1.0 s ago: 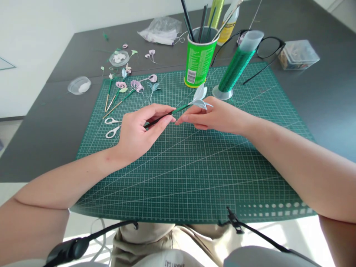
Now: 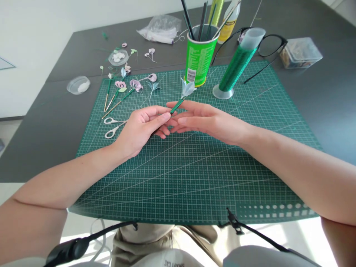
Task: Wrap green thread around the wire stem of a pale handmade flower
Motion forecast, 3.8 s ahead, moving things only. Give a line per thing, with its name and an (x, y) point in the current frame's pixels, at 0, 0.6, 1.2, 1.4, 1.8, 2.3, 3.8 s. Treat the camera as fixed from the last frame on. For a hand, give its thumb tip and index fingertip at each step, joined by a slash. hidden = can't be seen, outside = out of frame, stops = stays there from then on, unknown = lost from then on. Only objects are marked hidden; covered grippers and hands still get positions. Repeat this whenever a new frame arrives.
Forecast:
pale blue handmade flower with green stem: (180, 102) (167, 96) (168, 95) (167, 94) (170, 94) (166, 88) (174, 98)
left hand: (173, 117)/(175, 116) (165, 107)/(165, 110) (166, 105)/(165, 109) (166, 105)/(166, 109) (166, 104)/(168, 109) (162, 99)/(165, 102) (169, 105)/(172, 114)
right hand: (174, 123)/(163, 115) (173, 152)/(189, 156) (172, 176)/(183, 162) (203, 94)/(186, 116) (181, 99)/(176, 104) (164, 123)/(160, 132) (206, 115)/(197, 113)

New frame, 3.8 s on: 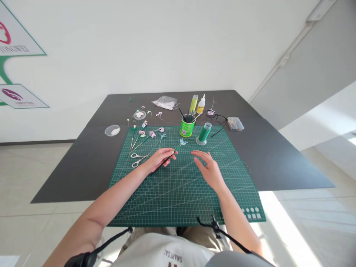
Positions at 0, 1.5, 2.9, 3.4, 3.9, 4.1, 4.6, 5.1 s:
pale blue handmade flower with green stem: (179, 147) (176, 145) (176, 145) (176, 145) (176, 145) (175, 144) (174, 143) (182, 156)
left hand: (177, 151)/(177, 154) (176, 149)/(177, 152) (176, 149)/(175, 152) (176, 148)/(175, 152) (175, 148)/(175, 153) (174, 147)/(175, 151) (174, 146)/(174, 150) (179, 159)/(178, 162)

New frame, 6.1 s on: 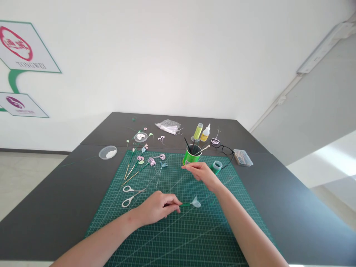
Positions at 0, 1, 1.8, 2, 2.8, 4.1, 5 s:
pale blue handmade flower with green stem: (187, 204) (166, 168) (167, 169) (170, 175) (173, 182) (179, 190) (162, 164)
left hand: (179, 206)/(182, 211) (162, 174)/(162, 178) (164, 175)/(163, 178) (167, 179)/(165, 183) (168, 187)/(165, 189) (173, 195)/(170, 197) (162, 170)/(161, 170)
right hand: (184, 166)/(182, 170) (229, 180)/(226, 181) (183, 164)/(184, 175) (185, 159)/(184, 167) (184, 164)/(181, 168) (179, 171)/(178, 175) (179, 174)/(177, 174)

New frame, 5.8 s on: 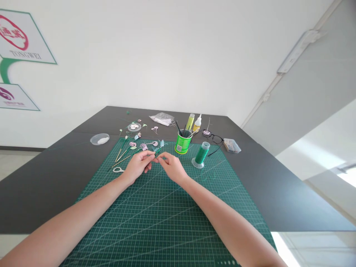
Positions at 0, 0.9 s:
pale blue handmade flower with green stem: (158, 150) (168, 170)
left hand: (157, 155)/(157, 157) (163, 173)/(165, 175)

